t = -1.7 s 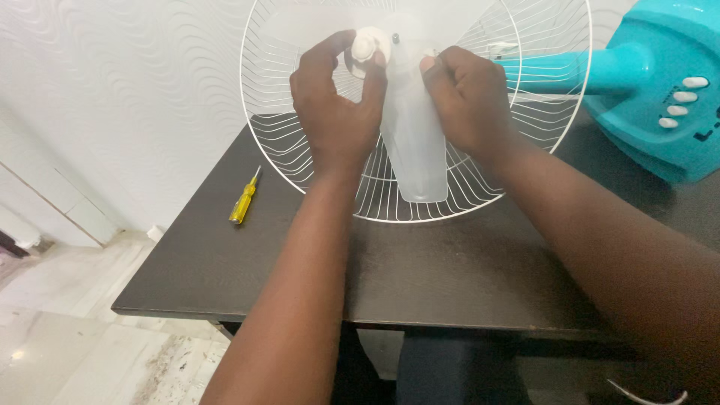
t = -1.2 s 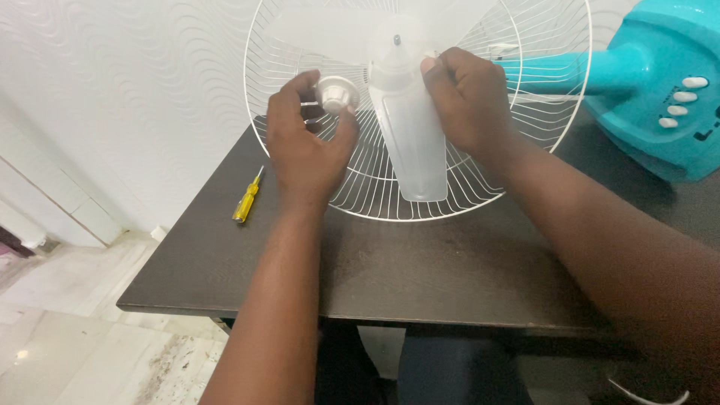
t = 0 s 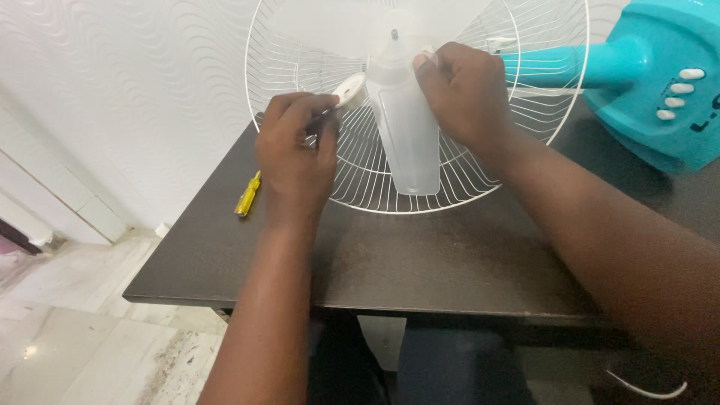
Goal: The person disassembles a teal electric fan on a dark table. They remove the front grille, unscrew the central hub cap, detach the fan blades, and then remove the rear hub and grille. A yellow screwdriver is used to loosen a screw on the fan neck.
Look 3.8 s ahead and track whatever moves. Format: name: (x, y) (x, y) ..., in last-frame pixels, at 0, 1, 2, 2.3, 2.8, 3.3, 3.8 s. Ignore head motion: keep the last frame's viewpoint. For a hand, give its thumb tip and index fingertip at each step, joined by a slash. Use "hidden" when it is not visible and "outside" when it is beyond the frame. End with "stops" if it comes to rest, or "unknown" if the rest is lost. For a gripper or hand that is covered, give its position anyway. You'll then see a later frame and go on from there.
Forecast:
white round hub cap: (350, 91) (551, 134) outside outside outside outside outside
left hand: (334, 115)/(333, 99) (518, 154)/(527, 138) (701, 236)/(717, 193) outside outside outside outside
right hand: (420, 60)/(436, 87) (563, 117)/(554, 131) outside outside outside outside outside

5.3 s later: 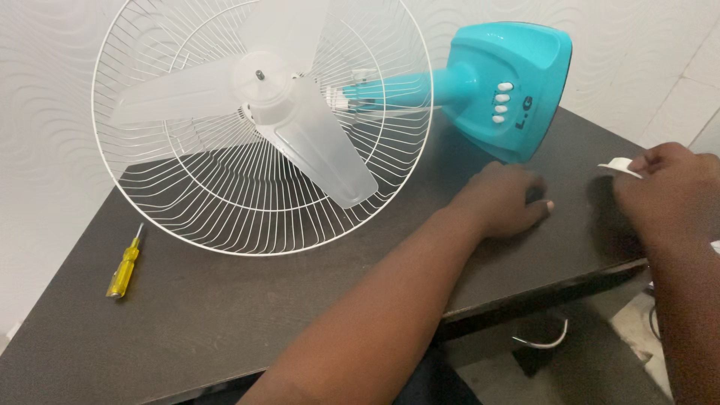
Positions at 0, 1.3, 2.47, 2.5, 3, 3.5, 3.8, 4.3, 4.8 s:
white round hub cap: (620, 168) (584, 176) stops
left hand: (550, 209)/(542, 195) (361, 94)/(358, 92) (249, 98)/(257, 107) (250, 98)/(258, 106) (245, 78)/(267, 87) (246, 80)/(268, 92) (241, 83)/(262, 89) (242, 85)/(258, 90) (239, 85)/(259, 84)
right hand: (626, 181)/(645, 175) (508, 94)/(511, 91) (299, 122)/(298, 121) (300, 121)/(299, 121) (300, 126)/(303, 124) stops

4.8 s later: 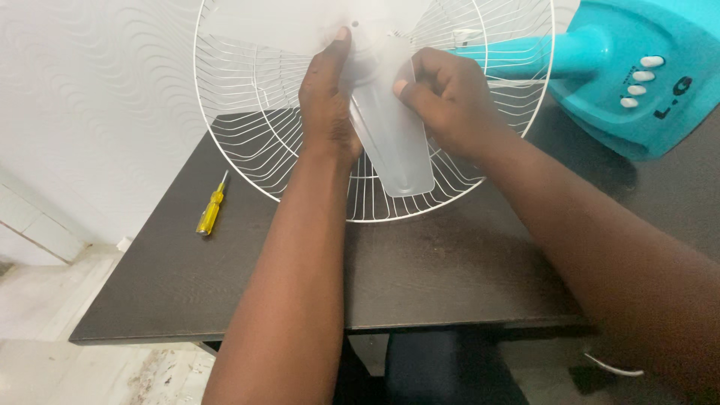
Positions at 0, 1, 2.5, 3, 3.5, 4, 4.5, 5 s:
translucent three-blade fan propeller: (359, 36) (359, 26) (378, 31) (382, 23) (407, 30) (477, 56) (557, 99) (684, 113)
left hand: (340, 36)/(358, 38) (328, 38)/(361, 31) (344, 38)/(375, 35) (346, 41)/(374, 31) (370, 48)/(394, 39) (371, 47)/(415, 42) (436, 79)/(457, 60) (540, 113)/(560, 114)
right hand: (401, 87)/(401, 91) (404, 87)/(406, 91) (408, 78)/(413, 89) (415, 65)/(420, 73) (452, 72)/(441, 74) (522, 95)/(509, 104) (599, 147)/(591, 162) outside

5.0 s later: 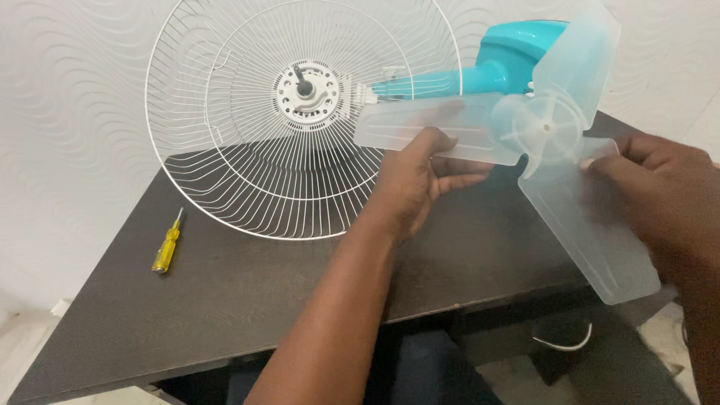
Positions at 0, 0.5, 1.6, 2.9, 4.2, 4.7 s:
translucent three-blade fan propeller: (543, 129) (639, 161) (682, 172) (666, 164) (534, 174) (534, 174)
left hand: (448, 135)/(467, 136) (556, 153)/(560, 157) (561, 183)/(548, 193) (552, 181)/(548, 191) (309, 107)/(289, 75) (301, 113)/(290, 77)
right hand: (588, 160)/(591, 177) (681, 207)/(687, 200) outside (703, 147)/(719, 150) (357, 94)/(355, 79) (331, 99)/(325, 83)

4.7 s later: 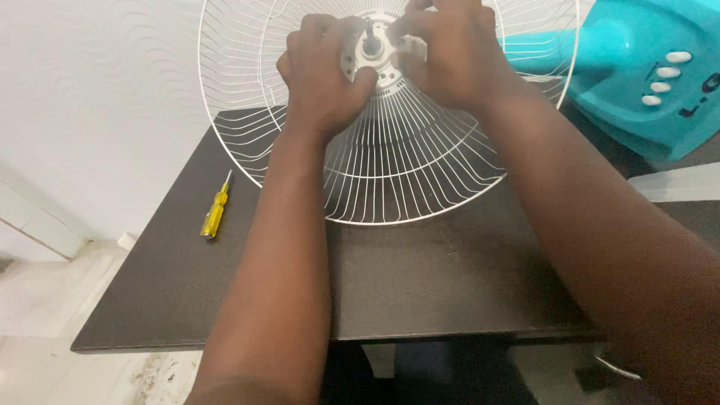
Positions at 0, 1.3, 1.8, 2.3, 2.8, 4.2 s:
left hand: (368, 75)/(360, 30) (396, 55)/(369, 40) (394, 59)/(365, 29) (384, 71)/(364, 25) (359, 71)/(365, 28) (359, 74)/(357, 32)
right hand: (405, 60)/(402, 39) (415, 55)/(415, 52) stops

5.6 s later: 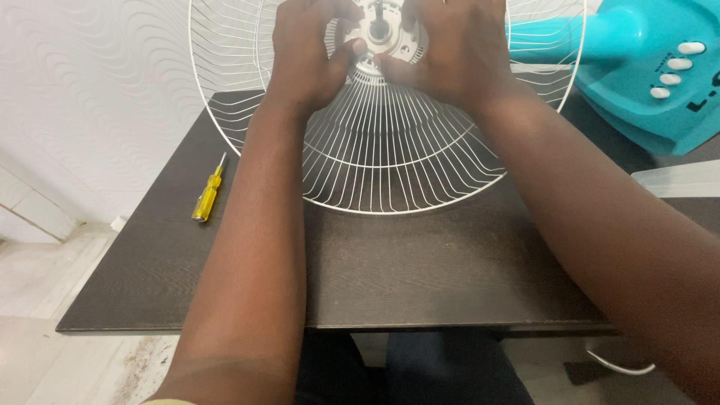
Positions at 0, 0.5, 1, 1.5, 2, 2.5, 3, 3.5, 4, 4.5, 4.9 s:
left hand: (359, 45)/(351, 16) (355, 44)/(350, 12) (353, 45)/(347, 24) (359, 53)/(353, 47) (352, 47)/(365, 7) (368, 59)/(357, 15) (373, 54)/(352, 21) (367, 56)/(355, 36) (365, 53)/(356, 47) (361, 53)/(360, 8) (365, 53)/(359, 7)
right hand: (391, 55)/(407, 38) (384, 57)/(403, 29) (397, 57)/(412, 33) (412, 35)/(394, 16) (415, 42)/(408, 26) (419, 31)/(415, 21) (393, 58)/(411, 23) (417, 51)/(403, 18) (420, 39)/(409, 15) (425, 34)/(420, 24) (402, 51)/(411, 33)

